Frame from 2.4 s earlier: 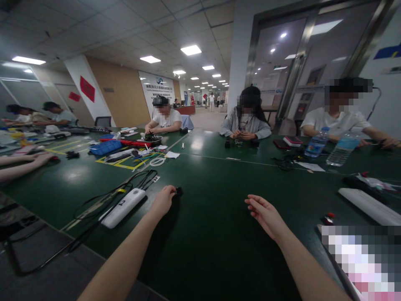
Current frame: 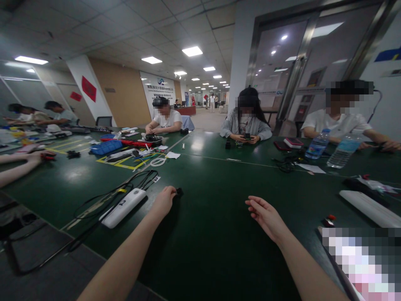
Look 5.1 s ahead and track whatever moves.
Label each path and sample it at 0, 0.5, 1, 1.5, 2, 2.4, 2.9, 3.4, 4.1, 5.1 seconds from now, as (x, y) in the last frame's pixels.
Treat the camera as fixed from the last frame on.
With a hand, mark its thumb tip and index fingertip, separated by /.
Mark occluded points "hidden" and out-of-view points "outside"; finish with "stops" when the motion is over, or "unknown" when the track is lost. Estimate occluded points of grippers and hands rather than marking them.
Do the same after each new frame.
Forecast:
small black electronic module: (179, 192) (179, 192) (179, 192) (174, 191) (171, 187) (171, 182) (170, 182) (169, 181) (166, 182) (163, 180)
left hand: (174, 193)/(176, 193) (176, 194)/(177, 195) (175, 195)/(176, 194) (174, 193)/(174, 190) (173, 191)/(172, 184) (171, 189)/(168, 185) (169, 188)/(167, 182) (167, 187)/(165, 180) (166, 191)/(163, 183) (163, 188)/(162, 179)

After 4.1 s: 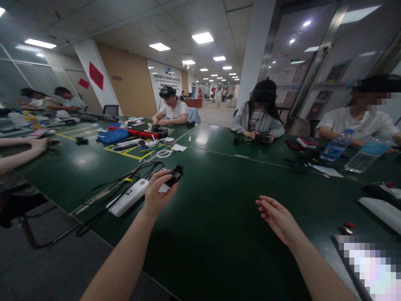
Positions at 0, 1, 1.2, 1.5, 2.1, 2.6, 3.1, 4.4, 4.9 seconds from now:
small black electronic module: (175, 176) (172, 173) (171, 172) (167, 169) (172, 186) stops
left hand: (175, 184)/(172, 177) (171, 181)/(171, 172) (171, 180)/(172, 173) (168, 178)/(167, 172) (170, 189)/(171, 184) (174, 186)/(173, 185) (174, 187)/(173, 186) (169, 189)/(172, 182) (168, 187)/(171, 182)

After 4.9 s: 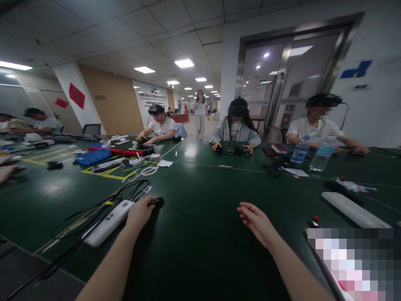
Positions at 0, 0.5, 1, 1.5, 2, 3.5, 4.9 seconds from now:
small black electronic module: (158, 202) (184, 202) (229, 221) (228, 224) stops
tiny silver metal part: hidden hidden hidden hidden hidden (237, 208) (248, 202)
left hand: (152, 206)/(156, 199) (178, 208)/(181, 197) (223, 227)/(227, 217) (221, 228)/(224, 216) (220, 226)/(223, 214) (219, 226)/(223, 214) (222, 227)/(221, 227)
right hand: (244, 208)/(241, 205) (245, 208)/(241, 205) (241, 211)/(238, 208) (231, 234)/(229, 222) (232, 231)/(228, 224) (237, 210)/(236, 208) (251, 203)/(248, 203)

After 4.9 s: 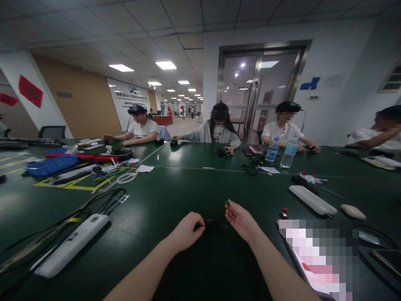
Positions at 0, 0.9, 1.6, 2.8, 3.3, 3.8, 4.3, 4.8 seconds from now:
small black electronic module: (207, 224) (206, 223) (208, 225) (137, 214) (143, 215) stops
tiny silver metal part: (228, 201) (208, 219) (210, 221) (135, 209) (139, 209) stops
left hand: (204, 229)/(204, 230) (206, 220)/(206, 213) (208, 224)/(210, 224) (134, 212)/(133, 212) (138, 212)/(139, 212) (143, 211)/(140, 212) (142, 210)/(143, 211) (139, 208)/(138, 209)
right hand: (231, 202)/(229, 202) (212, 223)/(208, 217) (212, 225)/(212, 217) (217, 216)/(216, 214) stops

